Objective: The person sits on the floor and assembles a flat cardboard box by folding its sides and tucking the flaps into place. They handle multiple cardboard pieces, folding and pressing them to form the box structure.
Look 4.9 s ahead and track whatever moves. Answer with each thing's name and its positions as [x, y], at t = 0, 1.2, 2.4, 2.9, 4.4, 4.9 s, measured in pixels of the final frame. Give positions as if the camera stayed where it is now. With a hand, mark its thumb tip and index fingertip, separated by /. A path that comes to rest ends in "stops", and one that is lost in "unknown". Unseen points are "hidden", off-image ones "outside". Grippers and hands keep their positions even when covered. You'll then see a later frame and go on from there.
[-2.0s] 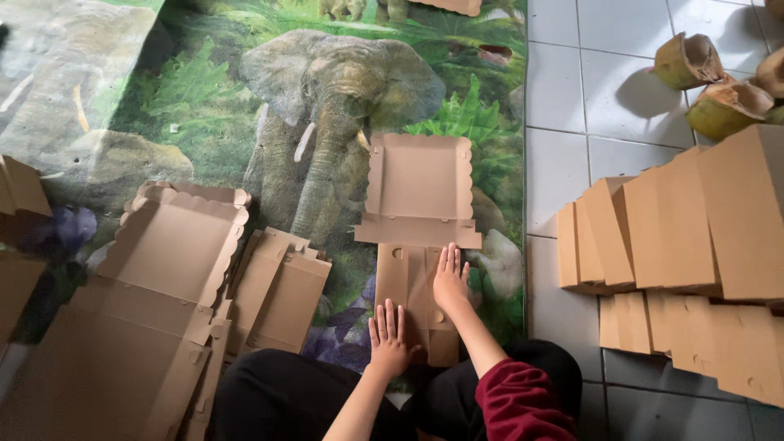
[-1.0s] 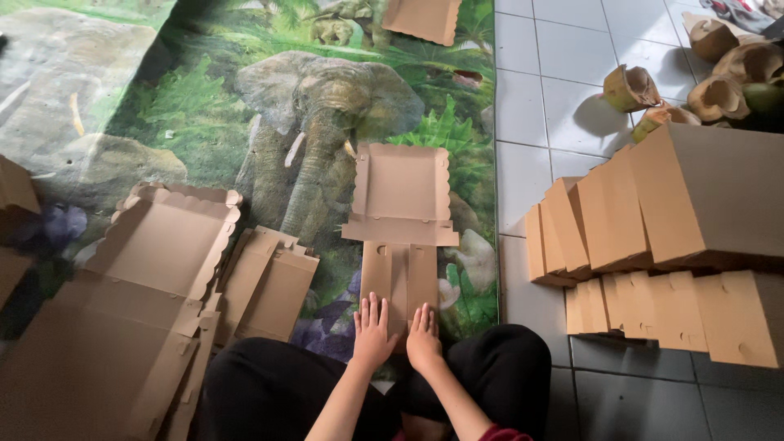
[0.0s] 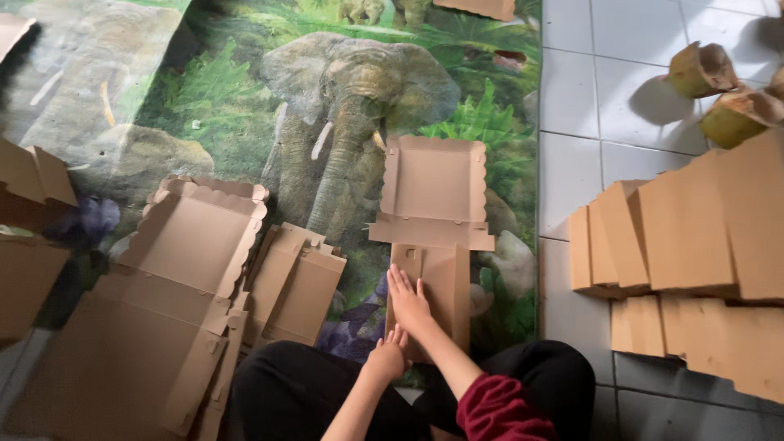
left hand: [410, 362]/[406, 330] [402, 371]/[403, 345] [386, 331]/[387, 323] [426, 335]/[407, 302] [398, 327]/[387, 309] [393, 315]/[394, 308]
right hand: [409, 303]/[388, 271] [411, 313]/[389, 276] [504, 304]/[497, 286] [434, 309]/[452, 287] [428, 339]/[448, 316] [447, 327]/[457, 309]

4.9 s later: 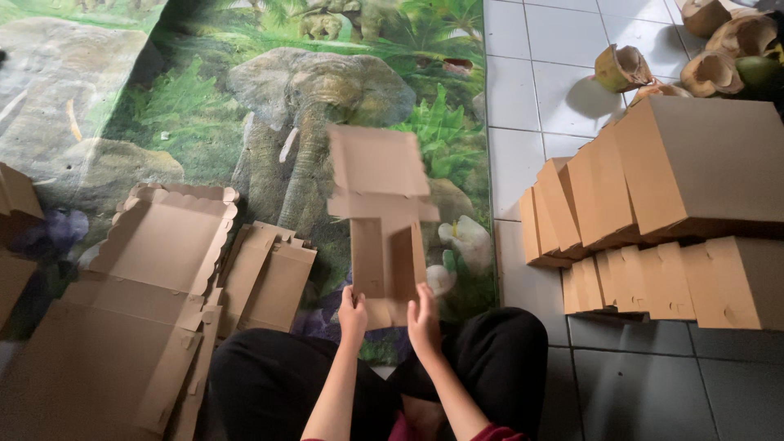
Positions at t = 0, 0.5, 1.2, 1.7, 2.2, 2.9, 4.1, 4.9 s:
brown cardboard box blank with scalloped lid: [385, 209] [344, 218] [385, 256] [391, 263] [389, 252] [388, 248] [386, 243] [382, 242]
left hand: [361, 296]/[361, 290] [377, 293]/[374, 294] [365, 306]/[357, 303] [394, 314]/[392, 315] [395, 315]/[398, 296] [394, 320]/[377, 288] [388, 317]/[383, 292] [403, 342]/[380, 285]
right hand: [411, 302]/[419, 285] [396, 310]/[397, 304] [497, 282]/[497, 264] [417, 329]/[407, 305] [400, 291]/[406, 270] [395, 310]/[389, 278] [382, 285]/[393, 270] [388, 214]/[376, 192]

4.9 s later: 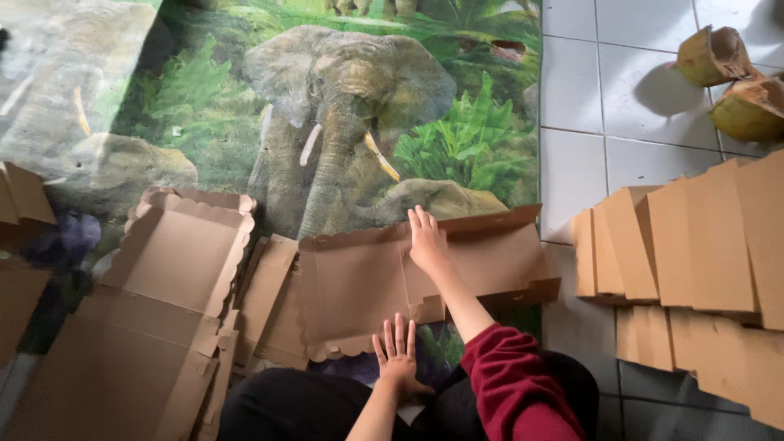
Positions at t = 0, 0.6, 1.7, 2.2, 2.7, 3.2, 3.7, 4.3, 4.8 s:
left hand: [435, 395]/[410, 323] [435, 394]/[410, 322] [434, 394]/[410, 322] [435, 394]/[410, 322] [436, 396]/[410, 323] [436, 394]/[411, 323] [435, 394]/[410, 323] [411, 354]/[405, 317] [367, 328]/[368, 326]
right hand: [423, 240]/[410, 213] [420, 255]/[416, 249] [409, 268]/[409, 242] [414, 274]/[411, 246] [425, 268]/[416, 234] [413, 276]/[413, 249] [416, 278]/[407, 251] [476, 364]/[458, 343] [447, 332]/[442, 296]

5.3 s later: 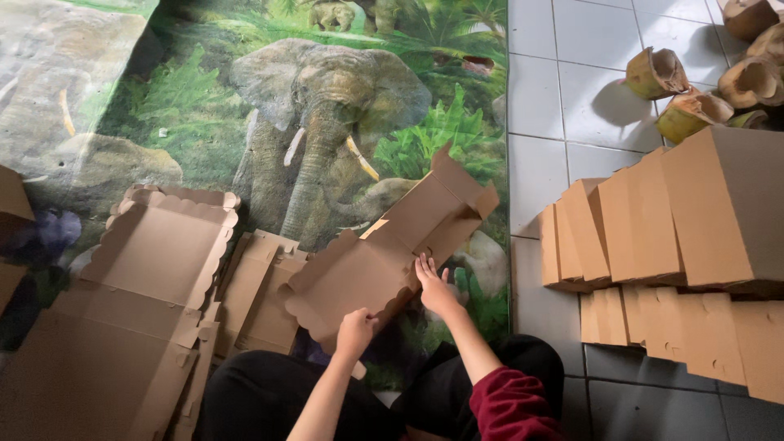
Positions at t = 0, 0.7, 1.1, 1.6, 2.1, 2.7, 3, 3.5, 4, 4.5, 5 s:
left hand: [378, 319]/[375, 317] [412, 355]/[417, 326] [409, 365]/[414, 340] [405, 365]/[406, 339] [398, 375]/[404, 349] [416, 369]/[420, 337] [416, 371]/[422, 337] [416, 369]/[423, 343] [338, 295]/[333, 289] [363, 308]/[360, 286] [371, 317]/[365, 294]
right hand: [433, 293]/[417, 260] [417, 312]/[418, 280] [415, 317]/[417, 285] [413, 359]/[412, 335] [412, 340]/[415, 312] [429, 291]/[430, 259] [428, 288]/[428, 260] [409, 331]/[416, 306] [420, 340]/[418, 310] stops

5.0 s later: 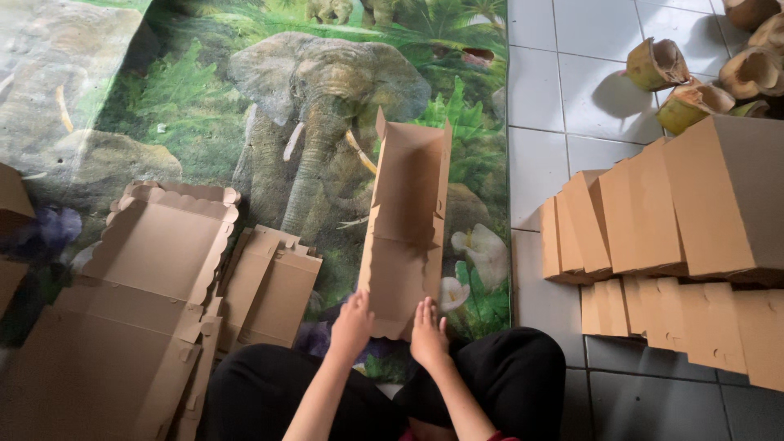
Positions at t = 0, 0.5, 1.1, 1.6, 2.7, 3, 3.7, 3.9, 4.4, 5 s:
brown cardboard box blank with scalloped lid: [403, 233] [410, 233] [409, 234] [411, 234] [409, 234] [408, 234] [409, 234] [409, 231] [407, 225] [400, 217]
left hand: [372, 313]/[365, 291] [380, 331]/[383, 304] [378, 335]/[377, 318] [381, 361]/[376, 335] [371, 365]/[368, 340] [371, 363]/[367, 340] [370, 369]/[367, 339] [371, 364]/[367, 336] [375, 354]/[376, 322] [396, 353]/[403, 324]
right hand: [422, 333]/[423, 303] [394, 328]/[369, 297] [383, 290]/[369, 257] [383, 267]/[370, 238] [371, 338]/[367, 312] [376, 354]/[365, 329] [455, 327]/[454, 325] [446, 324]/[453, 329] [426, 350]/[431, 323] [412, 351]/[406, 323]

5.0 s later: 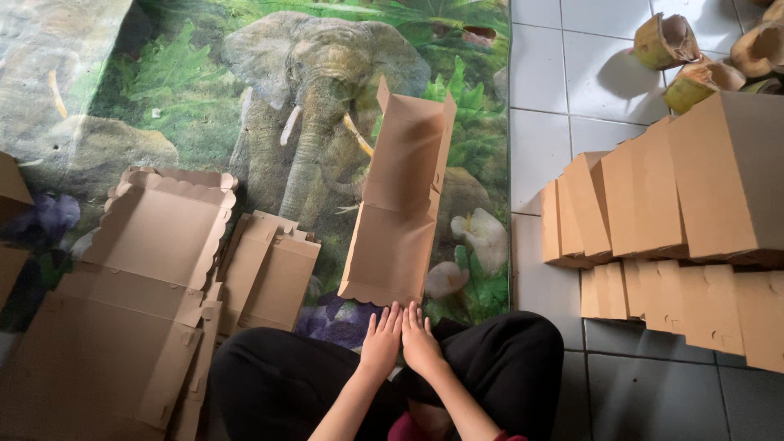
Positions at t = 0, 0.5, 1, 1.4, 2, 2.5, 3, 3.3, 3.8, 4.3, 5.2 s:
brown cardboard box blank with scalloped lid: [399, 201] [397, 202] [398, 205] [396, 209] [433, 87] [383, 227] [386, 242] [392, 244] [399, 228] [420, 237] [404, 247]
left hand: [396, 336]/[404, 308] [376, 304]/[363, 289] [337, 278]/[339, 280] [336, 269]/[343, 272] [360, 274]/[369, 261] [364, 296]/[355, 288] [341, 298]/[323, 275] [344, 298]/[333, 274] [349, 286]/[342, 267] [365, 227]/[379, 244] [355, 286]/[329, 271]
right hand: [412, 334]/[406, 308] [418, 294]/[409, 282] [430, 297]/[436, 276] [416, 297]/[406, 269] [471, 226]/[474, 224] [415, 324]/[409, 320] [468, 263]/[466, 261] [448, 238]/[426, 254] [445, 223]/[460, 208] [465, 234]/[479, 225] [462, 241]/[483, 242]

